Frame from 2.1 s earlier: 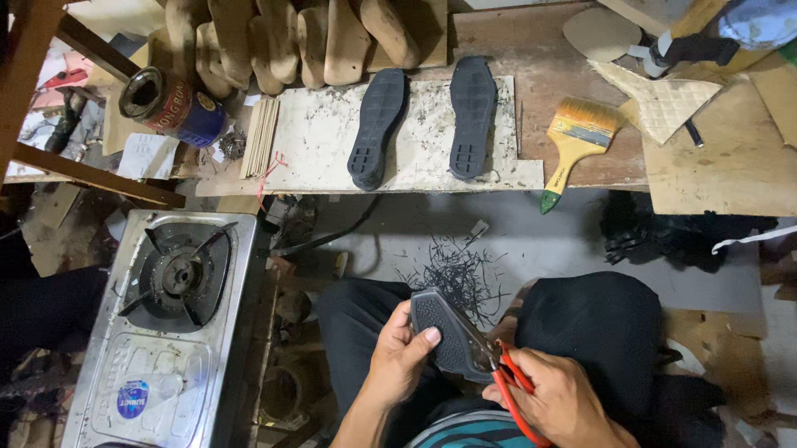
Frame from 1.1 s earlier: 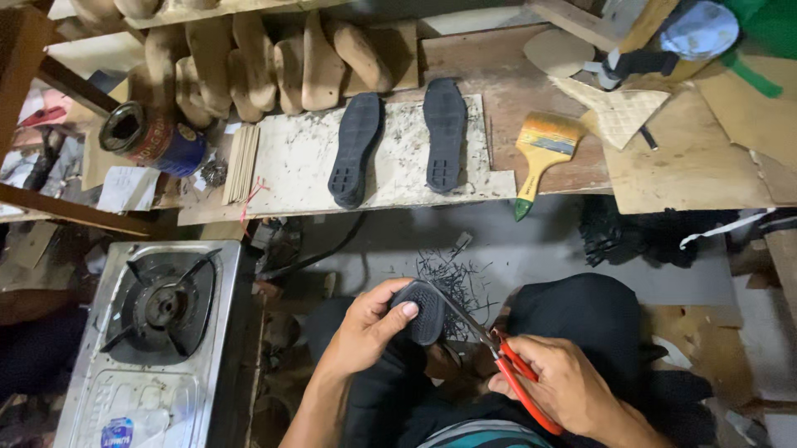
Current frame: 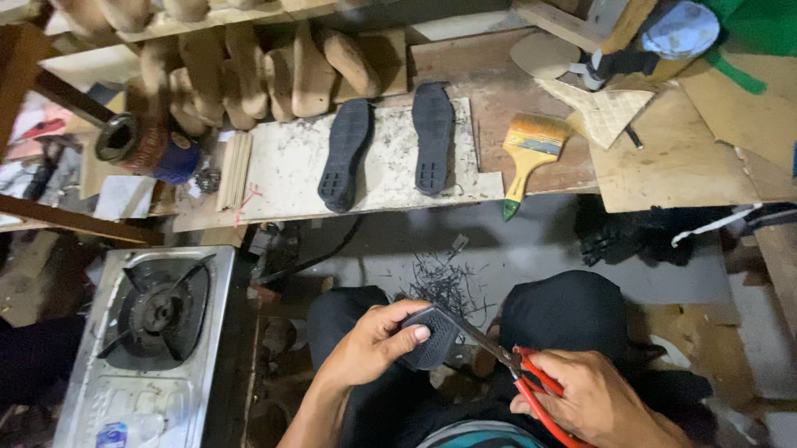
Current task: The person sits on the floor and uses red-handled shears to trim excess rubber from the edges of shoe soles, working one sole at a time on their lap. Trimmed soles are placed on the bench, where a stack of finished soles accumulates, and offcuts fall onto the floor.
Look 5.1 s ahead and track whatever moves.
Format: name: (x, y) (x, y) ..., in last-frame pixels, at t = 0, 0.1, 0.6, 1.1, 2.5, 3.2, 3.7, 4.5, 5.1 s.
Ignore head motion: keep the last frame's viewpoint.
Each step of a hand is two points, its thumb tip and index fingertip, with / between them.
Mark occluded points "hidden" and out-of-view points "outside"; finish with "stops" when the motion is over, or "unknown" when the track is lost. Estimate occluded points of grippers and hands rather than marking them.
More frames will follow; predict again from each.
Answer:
red-handled shears: (517, 366) (517, 355) (521, 316) (511, 346) (481, 327) (480, 321) (482, 272) (456, 327) (457, 333)
black rubber shoe sole: (427, 337) (434, 327) (446, 284) (424, 322) (405, 305) (410, 322) (443, 292) (357, 284) (357, 287)
left hand: (425, 330)/(437, 317) (431, 324)/(443, 313) (444, 281)/(455, 272) (421, 318)/(434, 307) (403, 303)/(416, 293) (408, 321)/(422, 309) (411, 341)/(443, 326) (368, 295)/(366, 274) (368, 299)/(361, 271)
right hand: (517, 397)/(520, 371) (520, 388)/(522, 368) (521, 347)/(529, 329) (514, 383)/(517, 353) (479, 355)/(485, 332) (472, 357)/(485, 330) (459, 302)/(462, 289) (452, 359)/(457, 316) (452, 367)/(460, 328)

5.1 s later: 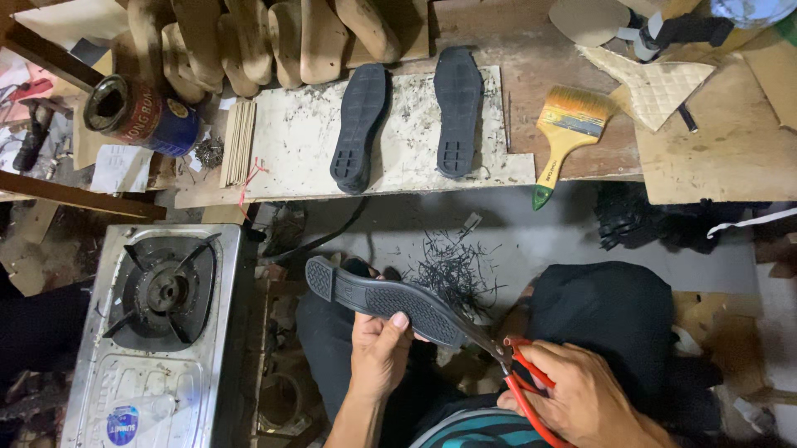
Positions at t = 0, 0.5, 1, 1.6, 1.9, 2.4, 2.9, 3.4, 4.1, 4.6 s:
red-handled shears: (506, 360) (503, 361) (504, 363) (498, 354) (506, 361) (500, 353) (493, 361) (485, 354) (510, 371) (510, 372)
black rubber shoe sole: (387, 300) (384, 301) (382, 302) (402, 310) (398, 310) (437, 321) (436, 327) (441, 332) (420, 337) (440, 352)
left hand: (402, 315)/(391, 280) (400, 316)/(387, 281) (398, 317)/(386, 282) (417, 329)/(411, 294) (416, 332)/(412, 297) (443, 345)/(446, 308) (413, 309)/(416, 286) (429, 328)/(433, 302) (413, 342)/(420, 309) (438, 363)/(445, 334)
right hand: (500, 401)/(509, 354) (498, 399)/(506, 356) (504, 398)/(511, 373) (487, 391)/(501, 350) (505, 399)/(516, 367) (490, 385)/(513, 374) (494, 399)/(511, 383) (473, 385)/(490, 357) (506, 418)/(528, 390) (506, 420)/(514, 369)

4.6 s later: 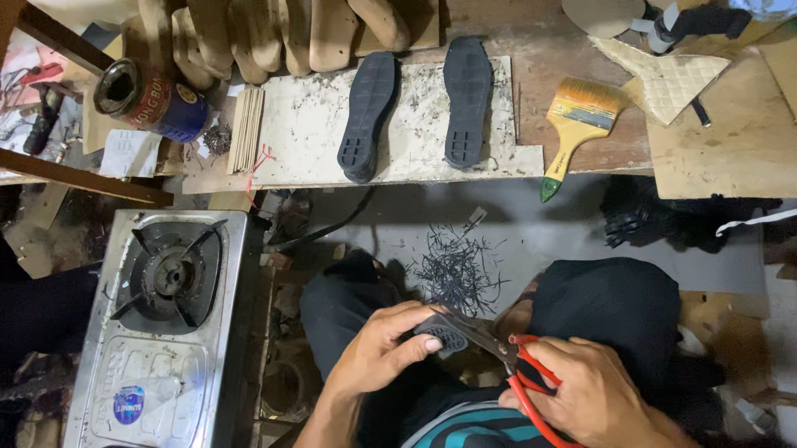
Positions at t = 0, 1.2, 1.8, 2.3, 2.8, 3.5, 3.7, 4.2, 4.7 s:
red-handled shears: (511, 357) (538, 370) (525, 339) (498, 321) (507, 320) (535, 326) (551, 317) (566, 328) (572, 308)
black rubber shoe sole: (441, 335) (446, 339) (429, 328) (449, 334) (445, 349) (428, 360) (425, 319) (375, 102) (371, 100)
left hand: (438, 345)/(446, 317) (443, 355)/(446, 327) (401, 283)/(433, 257) (409, 292)/(459, 304) (414, 293)/(460, 314) (430, 299)/(461, 324) (433, 295)/(425, 247) (376, 141)/(350, 123) (424, 120)/(399, 91)
right hand: (505, 404)/(514, 354) (539, 416)/(550, 379) (516, 369)/(531, 328) (495, 347)/(518, 318) (510, 349)/(526, 306) (541, 360)/(551, 313) (555, 349)/(568, 307) (565, 353)/(585, 320) (562, 329)/(568, 317)

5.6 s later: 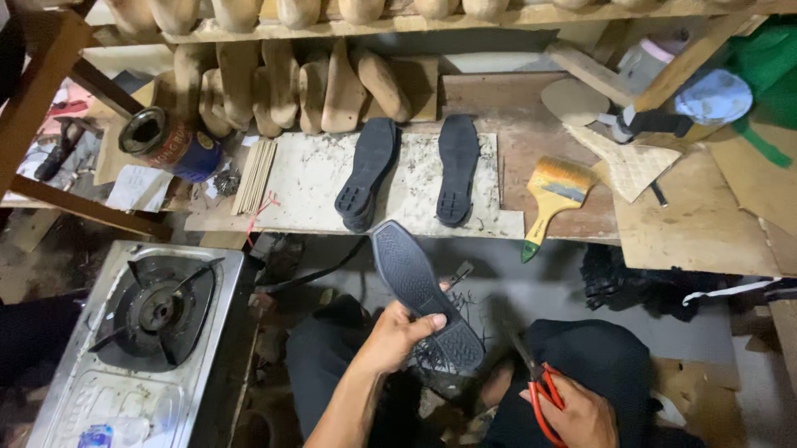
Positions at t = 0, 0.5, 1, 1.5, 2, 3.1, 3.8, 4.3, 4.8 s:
red-handled shears: (536, 377) (504, 411) (502, 412) (497, 411) (491, 417) (504, 381) (488, 395) stops
black rubber shoe sole: (425, 296) (413, 321) (432, 333) (425, 334) (420, 338) (437, 349) (445, 366) (440, 371) (439, 375)
left hand: (445, 319)/(449, 286) (433, 348)/(429, 315) (435, 359)/(435, 325) (435, 351)/(434, 333) (427, 350)/(429, 330) (417, 333)/(416, 311) (440, 362)/(441, 333) (435, 365)/(434, 337) (432, 371)/(431, 343)
right hand: (521, 390)/(538, 374) (502, 446)/(507, 407) (500, 442)/(497, 415) (491, 439)/(489, 418) (484, 436)/(477, 423) (493, 411)/(505, 383) (471, 429)/(493, 386) (479, 436)/(489, 395) (474, 435)/(491, 404)

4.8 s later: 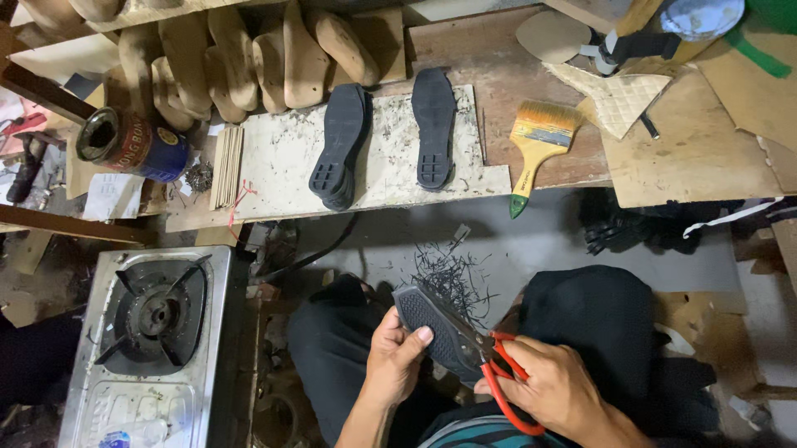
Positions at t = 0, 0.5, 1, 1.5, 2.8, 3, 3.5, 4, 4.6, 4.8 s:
red-handled shears: (486, 350) (482, 349) (485, 345) (483, 348) (510, 367) (511, 366) (492, 348) (513, 314) (488, 358) (487, 358)
black rubber shoe sole: (438, 333) (434, 330) (425, 323) (427, 332) (428, 353) (429, 351) (465, 384) (454, 330) (382, 301) (384, 302)
left hand: (429, 331)/(426, 303) (419, 327)/(422, 306) (408, 320)/(415, 304) (418, 331)/(424, 314) (421, 354)/(432, 329) (423, 353)/(434, 327) (466, 389)/(481, 358) (428, 342)/(454, 320) (383, 313)/(363, 280) (387, 317)/(369, 283)
right hand: (476, 387)/(491, 355) (478, 377)/(487, 351) (478, 384)/(487, 350) (474, 388)/(484, 345) (512, 407)/(519, 383) (516, 406)/(521, 380) (487, 384)/(494, 369) (489, 359)/(492, 342) (478, 391)/(490, 352) (477, 394)/(492, 359)

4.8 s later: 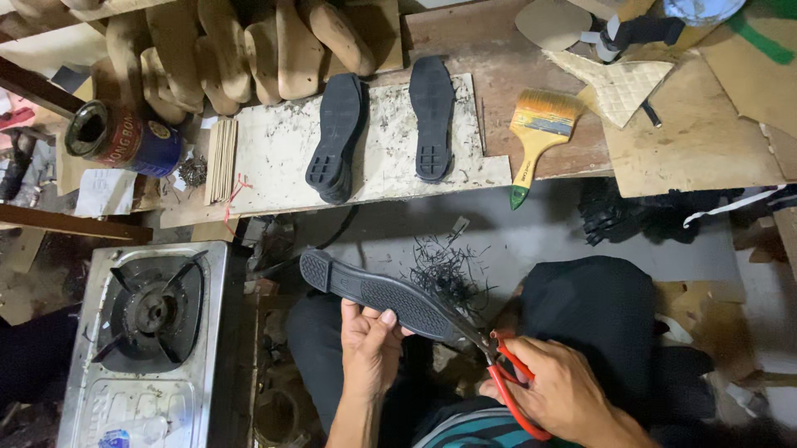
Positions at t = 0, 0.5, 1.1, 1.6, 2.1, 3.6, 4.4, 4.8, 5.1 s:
red-handled shears: (492, 352) (494, 362) (490, 362) (496, 362) (490, 360) (474, 361) (460, 344) (475, 344) (465, 342)
black rubber shoe sole: (386, 296) (372, 299) (384, 305) (403, 310) (415, 324) (405, 337) (428, 343) (411, 328) (427, 343)
left hand: (389, 311)/(370, 277) (381, 316)/(363, 283) (399, 330)/(382, 291) (408, 339)/(397, 294) (408, 322)/(401, 295) (376, 302)/(394, 289) (409, 328)/(409, 306) (393, 322)/(403, 306) (412, 327)/(419, 310)
right hand: (483, 388)/(497, 353) (491, 399)/(505, 374) (484, 398)/(504, 375) (494, 395)/(509, 373) (483, 396)/(496, 358) (473, 395)/(478, 381) (449, 376)/(468, 344) (467, 379)/(479, 355) (453, 382)/(473, 338)

